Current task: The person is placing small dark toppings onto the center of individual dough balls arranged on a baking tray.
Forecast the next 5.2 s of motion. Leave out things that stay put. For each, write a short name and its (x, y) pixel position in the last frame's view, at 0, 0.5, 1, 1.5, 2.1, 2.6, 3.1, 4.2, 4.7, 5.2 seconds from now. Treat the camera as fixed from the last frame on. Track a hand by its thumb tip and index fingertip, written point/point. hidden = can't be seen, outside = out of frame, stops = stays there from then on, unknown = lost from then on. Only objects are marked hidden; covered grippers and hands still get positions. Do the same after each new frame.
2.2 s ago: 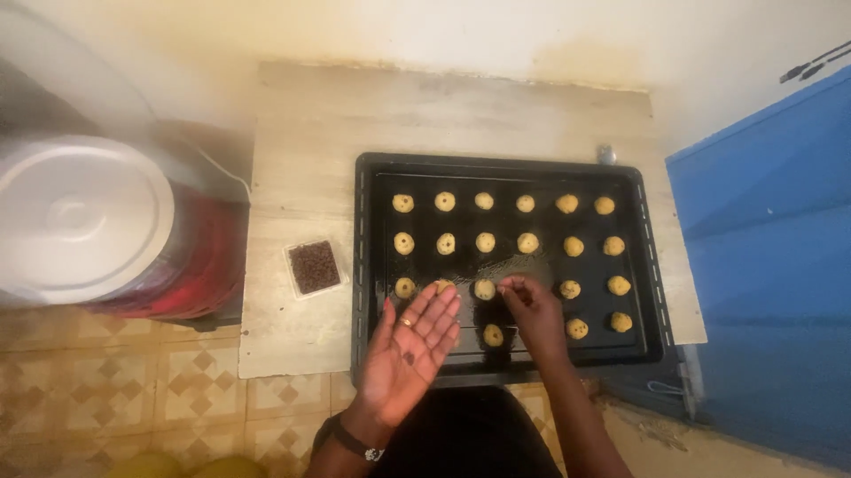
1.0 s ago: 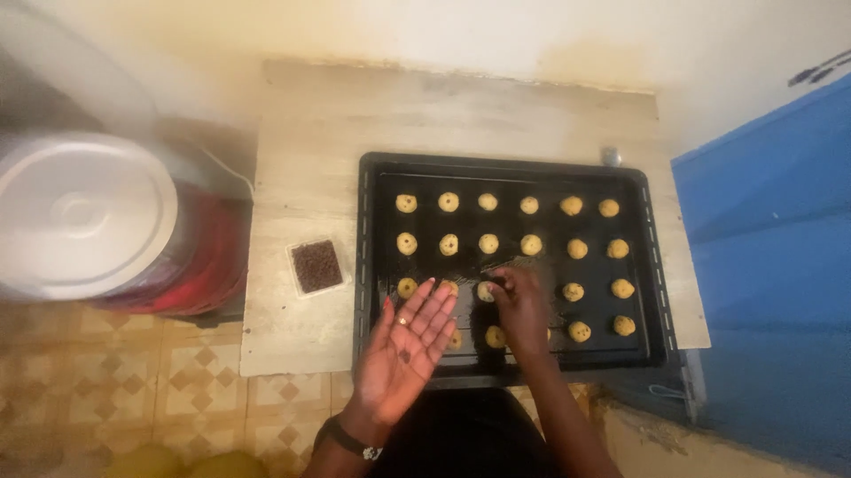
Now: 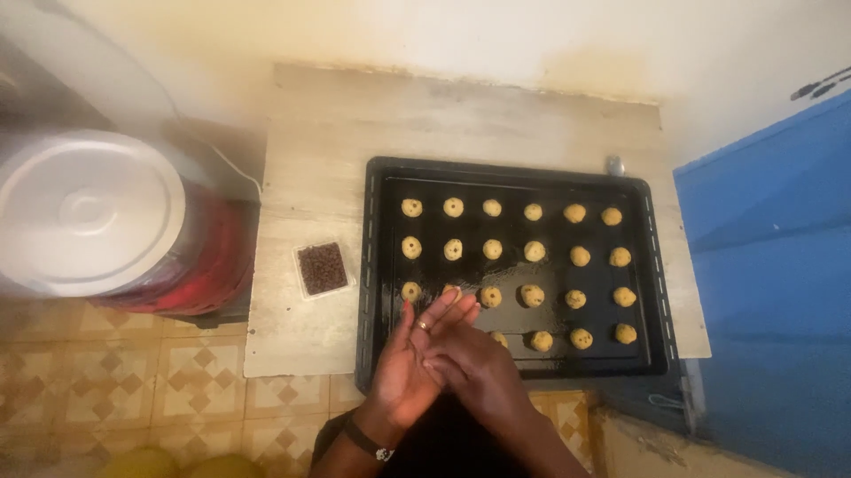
small handful of chocolate chips: hidden hidden (426, 365) (410, 366) (397, 365) (400, 362) (408, 359) (379, 373) stops
left hand: (406, 303)/(457, 292) (408, 303)/(463, 293) (407, 303)/(465, 293) (384, 305)/(442, 291) (373, 305)/(425, 287) (379, 304)/(430, 286) (361, 303)/(425, 284) (363, 321)/(400, 294) (366, 326)/(397, 297) (350, 315)/(401, 289)
right hand: (430, 358)/(426, 353) (439, 350)/(433, 348) (442, 355)/(434, 347) (505, 264)/(506, 262) (501, 248)/(499, 247) (508, 265)/(497, 251) (421, 362)/(418, 347) (501, 206)/(503, 209) (501, 203)/(505, 198) (469, 235)/(464, 236)

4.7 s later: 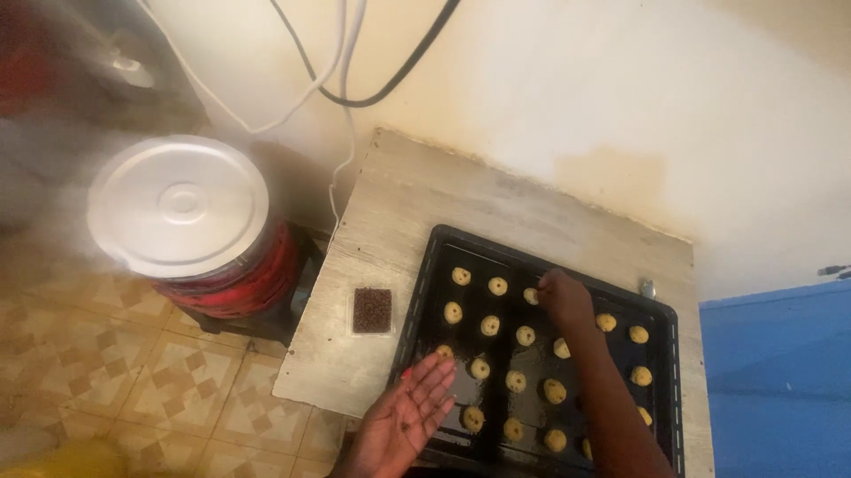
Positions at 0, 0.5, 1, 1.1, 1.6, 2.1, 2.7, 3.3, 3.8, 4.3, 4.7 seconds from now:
small handful of chocolate chips: (404, 428) (412, 423) (429, 433) (433, 435) (450, 445) (442, 437) (441, 439) (442, 441) (444, 439) hidden hidden
left hand: (408, 377)/(438, 356) (400, 362)/(446, 350) (417, 365)/(477, 361) (421, 365)/(481, 361) (439, 373)/(491, 368) (438, 370)/(484, 366) (441, 373)/(482, 366) (442, 375)/(482, 367) (442, 372)/(486, 367) (425, 365)/(483, 363) (449, 368)/(506, 370)
right hand: (541, 294)/(545, 289) (516, 317)/(510, 317) (443, 438)/(445, 432) (451, 439)/(453, 439) (492, 426)/(488, 429) (581, 350)/(580, 347) (582, 348)/(576, 339) (574, 354)/(570, 342) (580, 364)/(574, 344) (452, 444)/(463, 435) (464, 448)/(463, 441)

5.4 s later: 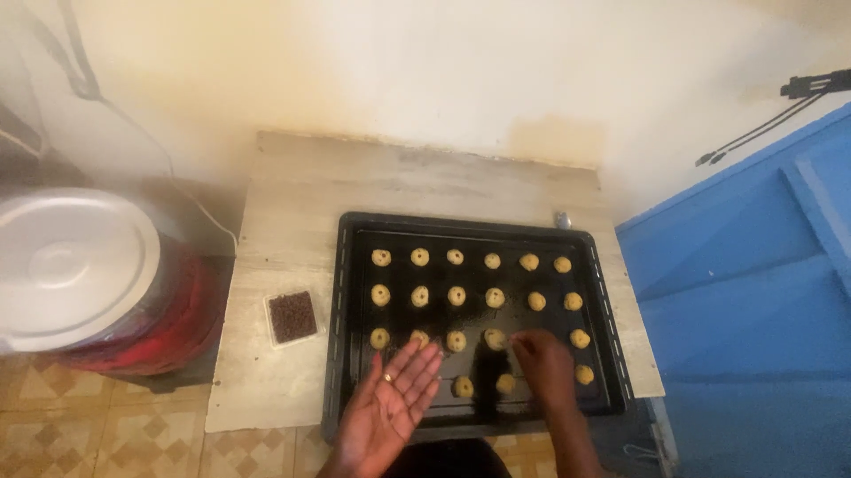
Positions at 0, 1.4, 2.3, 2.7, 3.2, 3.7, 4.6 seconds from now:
left hand: (375, 357)/(421, 341) (370, 353)/(419, 338) (371, 356)/(420, 344) (390, 360)/(426, 345) (384, 362)/(418, 347) (372, 358)/(407, 341) (175, 401)/(206, 359)
right hand: (514, 345)/(515, 339) (507, 334)/(509, 336) (475, 380)/(470, 379) (515, 386)/(515, 385) (518, 388)/(515, 383) (515, 381)/(518, 373) (518, 382)/(526, 377)

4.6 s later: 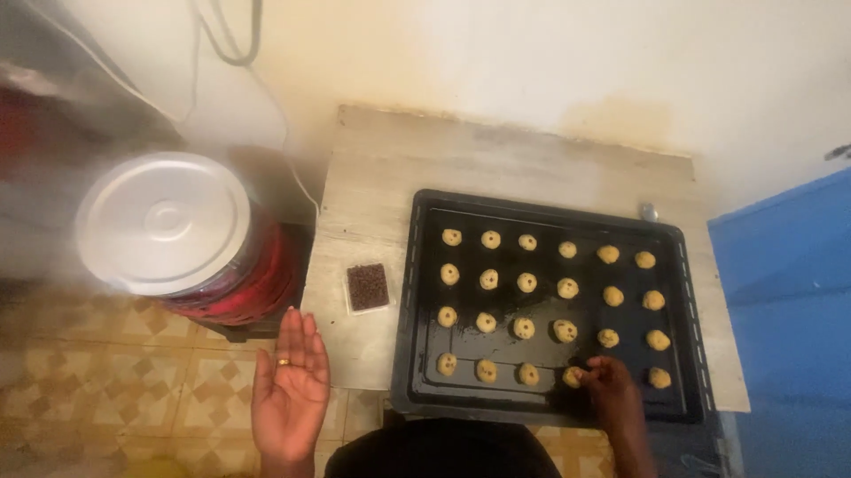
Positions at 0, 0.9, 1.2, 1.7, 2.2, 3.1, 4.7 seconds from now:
small handful of chocolate chips: hidden hidden hidden (354, 281) (391, 353) (459, 405) hidden
left hand: (262, 351)/(288, 316) (299, 360)/(327, 337) (300, 347)/(326, 325) (312, 314)/(343, 287) (382, 302)/(422, 275) (456, 338)/(509, 317) (396, 384)/(388, 358)
right hand: (579, 372)/(588, 367) (350, 266)/(359, 288) (362, 292)/(358, 281) (359, 300)/(357, 300) (403, 352)/(394, 346) (452, 376)/(454, 373) (586, 247)/(585, 250)

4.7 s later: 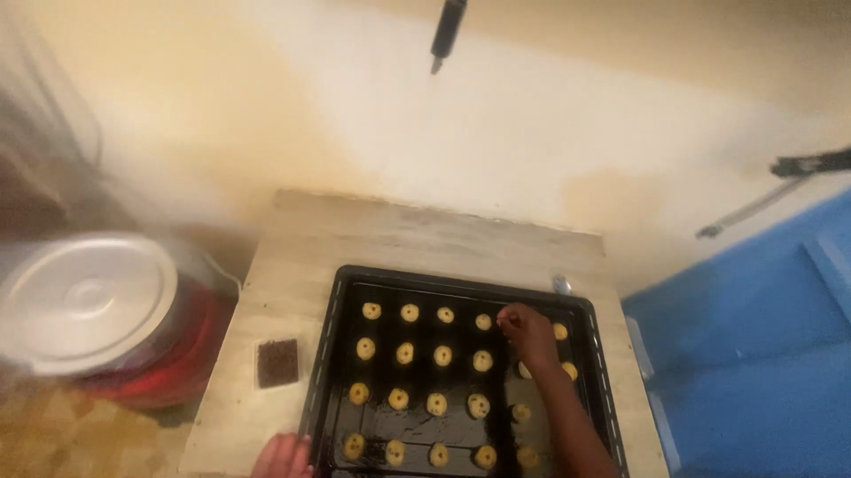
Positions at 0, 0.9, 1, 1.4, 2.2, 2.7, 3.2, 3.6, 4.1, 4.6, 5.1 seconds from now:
small handful of chocolate chips: hidden hidden hidden hidden hidden hidden (451, 476) outside outside outside outside
left hand: (310, 470)/(305, 440) outside/(331, 466) outside/(308, 471) outside/(320, 468) outside/(335, 462) outside/(373, 443) (425, 417)/(470, 383) (472, 433)/(505, 412) (423, 440)/(448, 408) (371, 471)/(396, 431) (361, 476)/(382, 435)
right hand: (501, 321)/(501, 323) (487, 319)/(488, 320) (488, 318)/(491, 323) (491, 315)/(489, 315) (513, 349)/(493, 313) (511, 343)/(490, 311) (470, 465)/(454, 448) (476, 475)/(474, 465) (582, 397)/(574, 392) (538, 457)/(537, 457) (533, 457)/(536, 461)

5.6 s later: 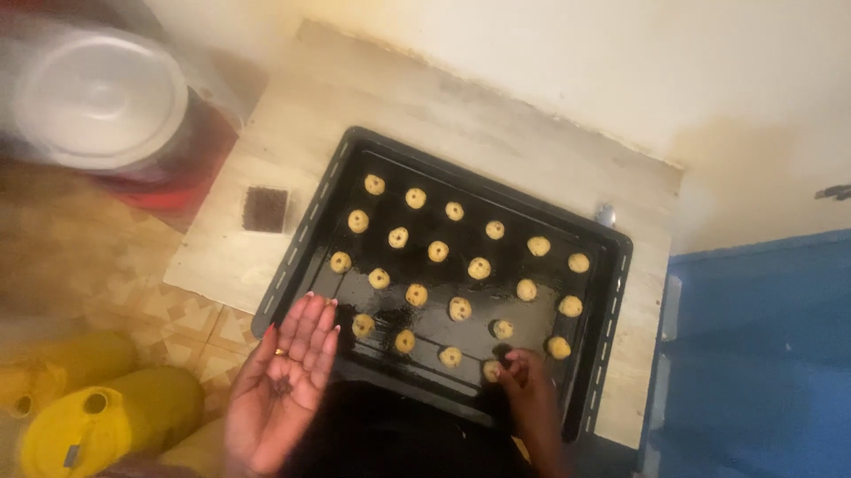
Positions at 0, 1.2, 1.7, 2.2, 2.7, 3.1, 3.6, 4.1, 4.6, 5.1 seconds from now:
small handful of chocolate chips: (281, 386) (388, 400) (391, 398) (394, 396) (368, 394) (362, 393) stops
left hand: (271, 329)/(307, 298) (375, 334)/(435, 314) (387, 331)/(450, 322) (401, 339)/(444, 321) (366, 335)/(410, 314) (362, 336)/(404, 313) stops
right hand: (497, 369)/(505, 361) (402, 396)/(390, 380) (395, 397)/(390, 383) (462, 368)/(453, 367) (514, 337)/(513, 331) (510, 330)/(508, 329) (509, 330)/(509, 332) (514, 323)/(515, 325) (505, 334)/(507, 328) (512, 328)/(516, 326)

